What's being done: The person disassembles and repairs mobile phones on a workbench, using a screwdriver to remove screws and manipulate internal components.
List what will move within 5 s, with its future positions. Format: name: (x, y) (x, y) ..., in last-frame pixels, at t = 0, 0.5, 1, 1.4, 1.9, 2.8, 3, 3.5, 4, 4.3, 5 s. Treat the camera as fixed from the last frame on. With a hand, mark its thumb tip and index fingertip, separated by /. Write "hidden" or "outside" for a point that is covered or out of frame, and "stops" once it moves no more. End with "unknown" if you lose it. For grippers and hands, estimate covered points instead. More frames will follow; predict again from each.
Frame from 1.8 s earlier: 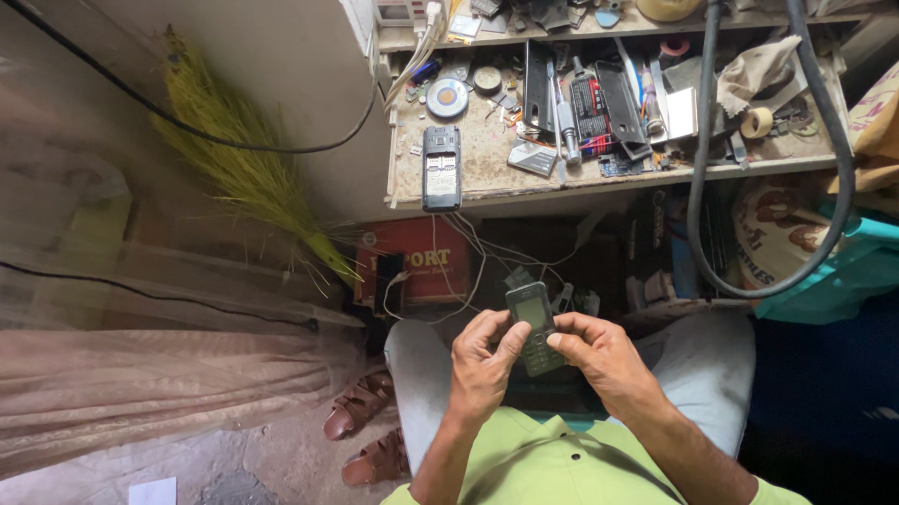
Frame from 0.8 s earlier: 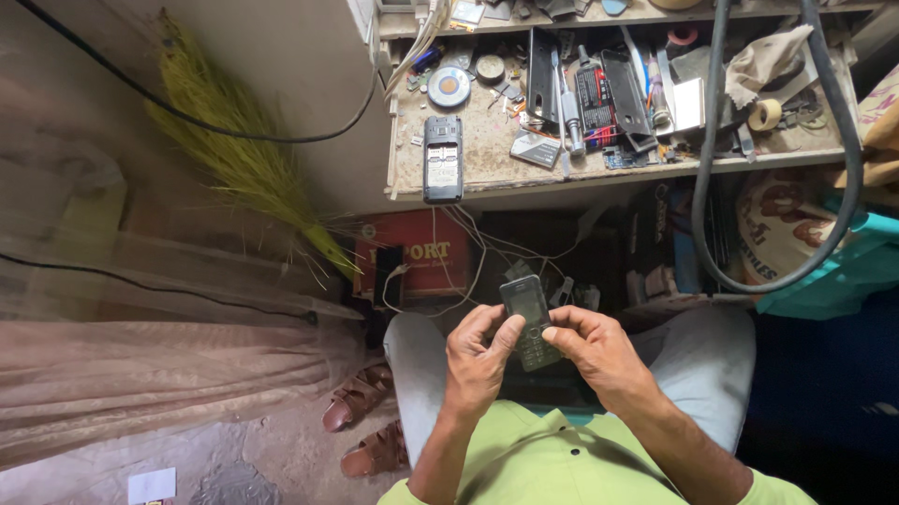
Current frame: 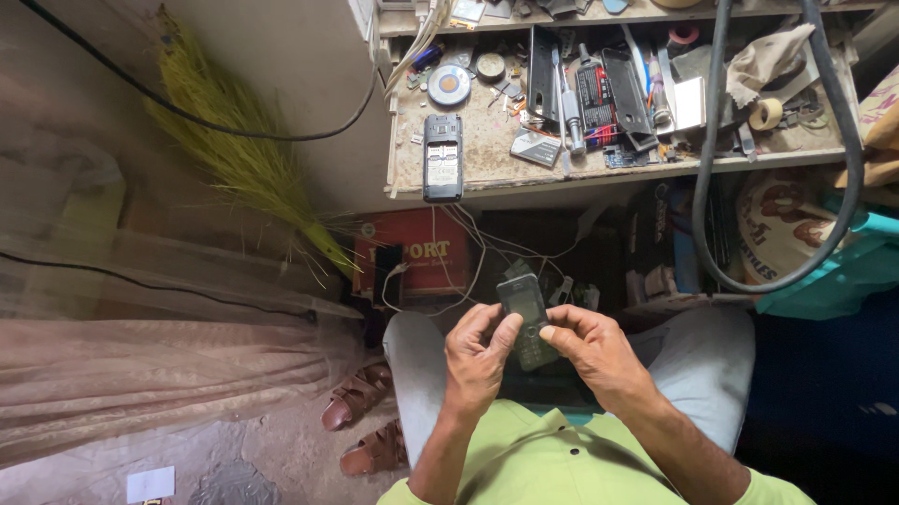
left hand: (518, 318)/(520, 307) (526, 318)/(524, 305) (529, 318)/(526, 303) (529, 318)/(526, 303) (528, 319)/(526, 303) (522, 315)/(522, 304) (525, 316)/(522, 302) (524, 317)/(521, 302) (524, 317)/(521, 303) (518, 314)/(518, 294) (484, 302)/(533, 289)

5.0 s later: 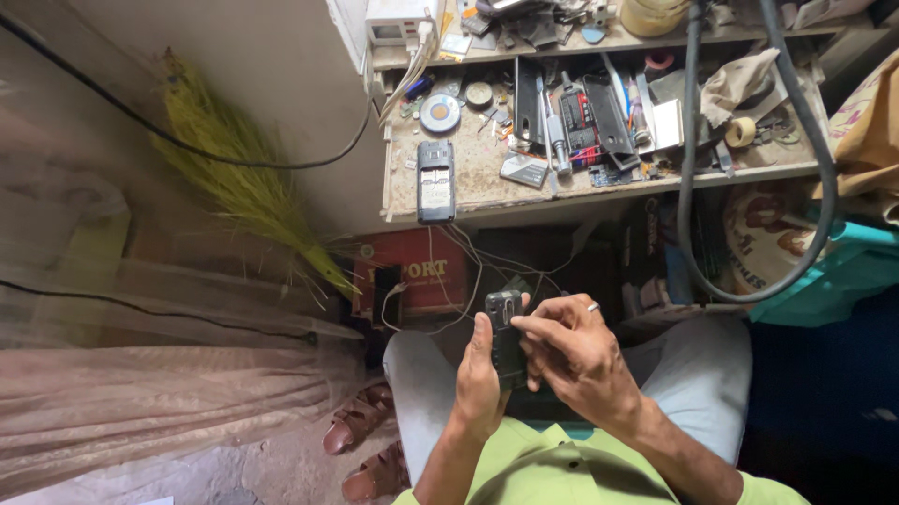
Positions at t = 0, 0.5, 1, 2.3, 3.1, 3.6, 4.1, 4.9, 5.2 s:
black keypad phone: (507, 338) (513, 340) (494, 346) (498, 330) (503, 326) (471, 275) (433, 231) (432, 245) (417, 255)
black phone battery: (510, 353) (503, 356) (496, 359) (502, 345) (512, 346) (577, 174) (558, 133) (553, 142) (553, 142)
long thin metal pry tool: (545, 129) (545, 129) (544, 131) (594, 302) (562, 355) (609, 223) (558, 185) (604, 88) (600, 85)
left hand: (477, 318)/(524, 303) (485, 319)/(529, 318) (468, 321)/(511, 306) (464, 308)/(519, 313) (504, 310)/(524, 290) (462, 253)/(474, 252) (431, 222)/(433, 213) (405, 238)/(429, 219) (405, 250)/(413, 227)
right hand: (525, 345)/(516, 323) (519, 356)/(523, 337) (546, 178)/(565, 164) (519, 324)/(512, 317) (531, 340)/(522, 315) (601, 189)/(599, 172) (570, 142)/(560, 134) (578, 119)/(603, 144) (593, 108)/(613, 125)

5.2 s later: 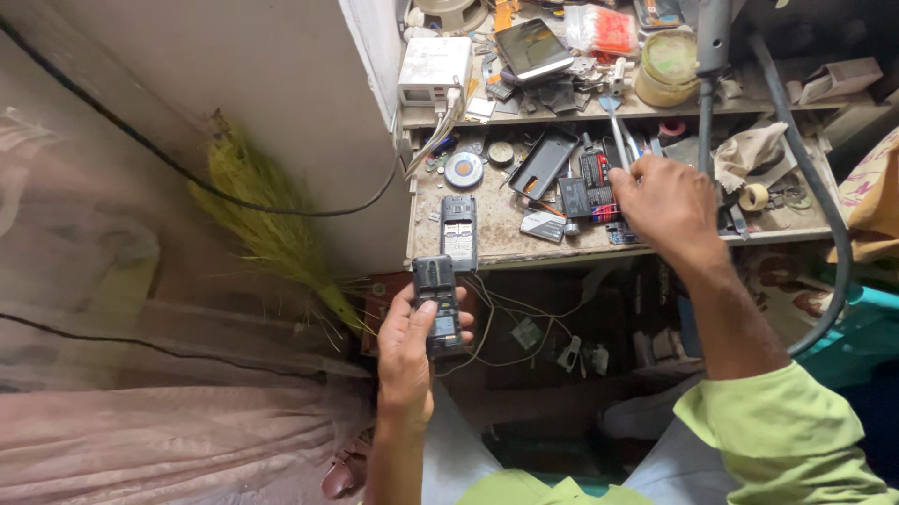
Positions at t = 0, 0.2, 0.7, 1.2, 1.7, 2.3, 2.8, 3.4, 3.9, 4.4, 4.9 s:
black keypad phone: (438, 306) (419, 306) (447, 235) (462, 223) stops
long thin metal pry tool: (621, 150) (634, 145) (651, 155) hidden hidden hidden hidden hidden hidden hidden hidden
flat black phone back cover: (627, 176) (627, 176) (627, 176) (627, 176) (643, 156) (633, 172) stops
left hand: (429, 303)/(436, 280) (420, 302)/(408, 269) (467, 244)/(427, 195) (488, 227)/(442, 190) (537, 243)/(520, 208) (545, 187)/(537, 185) (547, 326)/(543, 309) outside/(509, 500) outside (526, 489)/(522, 473) (456, 373)/(456, 364)
right hand: (613, 170)/(632, 185) (626, 171)/(645, 153) (692, 179)/(689, 159) (657, 201)/(659, 182) (653, 195)/(670, 187) (649, 210)/(658, 185) (665, 432)/(667, 417) outside outside/(669, 498) outside/(661, 494) (708, 445)/(710, 436)

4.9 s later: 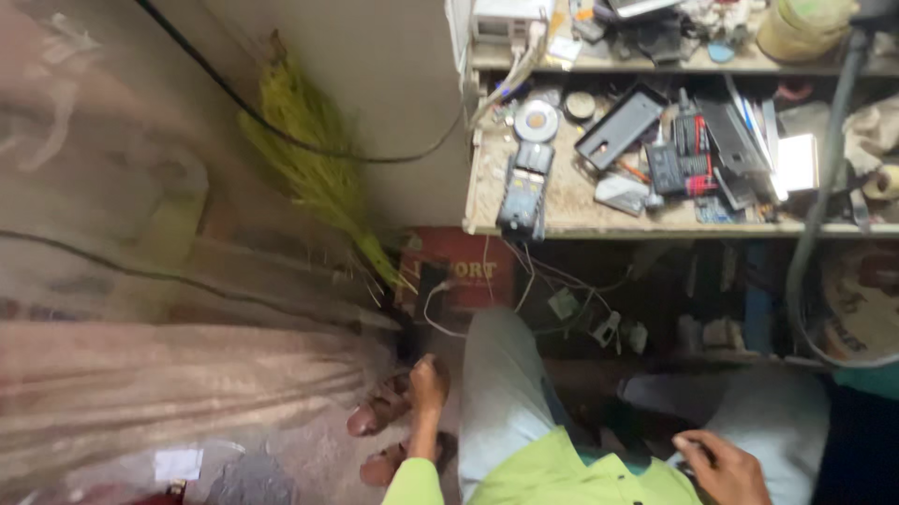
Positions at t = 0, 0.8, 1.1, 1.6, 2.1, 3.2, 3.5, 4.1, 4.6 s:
black keypad phone: (524, 188) (447, 217) (412, 220) (419, 225) stops
silver-front keypad phone with white inner label: (538, 210) (538, 210) (472, 231) (503, 281) (491, 333) (521, 346) (520, 346) (510, 360) (505, 344)
left hand: (435, 360)/(436, 352) (437, 209)/(402, 184) (405, 208)/(368, 185) (422, 231)/(398, 215) (452, 293)/(462, 282) (461, 300)/(445, 282) (437, 292)/(448, 278) (430, 287)/(445, 278) (463, 320)/(442, 272)
right hand: (678, 438)/(681, 430) (487, 257)/(490, 235) (455, 228)/(444, 203) (489, 267)/(472, 251) (473, 334)/(466, 311) (517, 331)/(514, 310) (521, 323)/(507, 311) (501, 345)/(496, 322) (495, 343)/(485, 319)

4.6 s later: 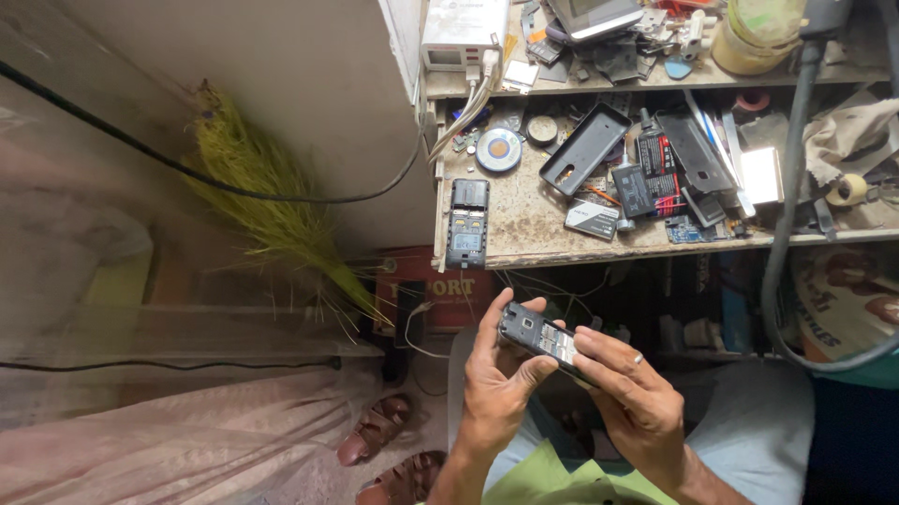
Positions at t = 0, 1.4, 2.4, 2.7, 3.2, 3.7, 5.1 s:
black keypad phone: (468, 223) (468, 223) (460, 219) (449, 226) (443, 230) (448, 231) (513, 196)
silver-front keypad phone with white inner label: (549, 341) (558, 344) (529, 218) (510, 216) (491, 211) (484, 212) (522, 202)
black phone battery: (634, 191) (634, 191) (634, 191) (634, 191) (634, 191) (634, 191) (610, 182)
small black battery with grey label: (707, 208) (707, 208) (707, 208) (707, 208) (707, 208) (707, 208) (688, 202)
left hand: (553, 361)/(512, 291) (551, 368)/(511, 306) (480, 251)/(409, 214) (473, 259)/(412, 238) (472, 264)/(408, 270) (479, 268)/(414, 273) (650, 225)/(646, 160)
right hand: (584, 381)/(578, 357) (587, 380)/(603, 316) (519, 254)/(572, 231) (502, 269)/(540, 238) (507, 269)/(506, 236) (504, 268)/(498, 232) (697, 212)/(716, 181)

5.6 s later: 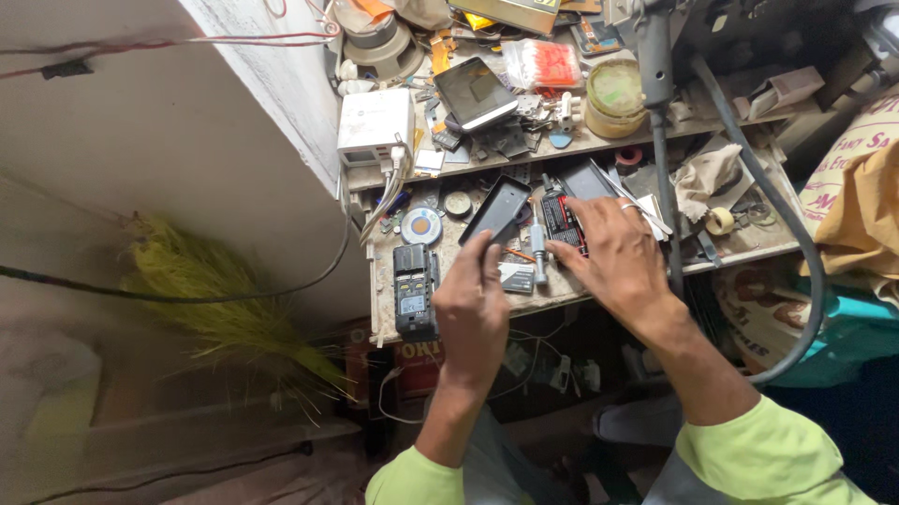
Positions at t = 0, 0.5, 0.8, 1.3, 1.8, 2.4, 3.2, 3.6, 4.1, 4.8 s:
black hollow phone back cover: (496, 212) (496, 212) (496, 212) (496, 212) (481, 206) (399, 262) stops
black phone battery: (500, 236) (430, 265) (404, 280) hidden hidden hidden hidden hidden hidden hidden
black and red glue tube: (559, 219) (574, 201) (590, 189) (564, 207) stops
silver precision screwdriver: (538, 244) (538, 244) (538, 244) (538, 244) (532, 255) (624, 193) (608, 200) stops
grey and white phone battery: (517, 278) (517, 278) (517, 278) (517, 278) (517, 278) (517, 278) (517, 278) (512, 283) (456, 239) (452, 260)
thin orange tool: (521, 254) (521, 254) (521, 254) (521, 254) (521, 254) (521, 254) (521, 254) (509, 259) (596, 198) hidden
left hand: (495, 251)/(488, 236) (427, 283)/(416, 266) (412, 310)/(408, 285) (440, 296)/(426, 282) (479, 247)/(470, 244) (409, 295)/(399, 293) (482, 301)/(478, 283) (525, 300)/(500, 279) (465, 265)/(462, 240) (476, 324)/(475, 301)
right hand: (552, 246)/(573, 199) (577, 228)/(588, 191) (589, 202)/(604, 178) (571, 242)/(574, 223) (546, 264)/(555, 230) (614, 221)/(634, 182) (529, 268)/(530, 251) (527, 277)/(534, 268) (614, 204)/(623, 194) (544, 276)/(538, 235)

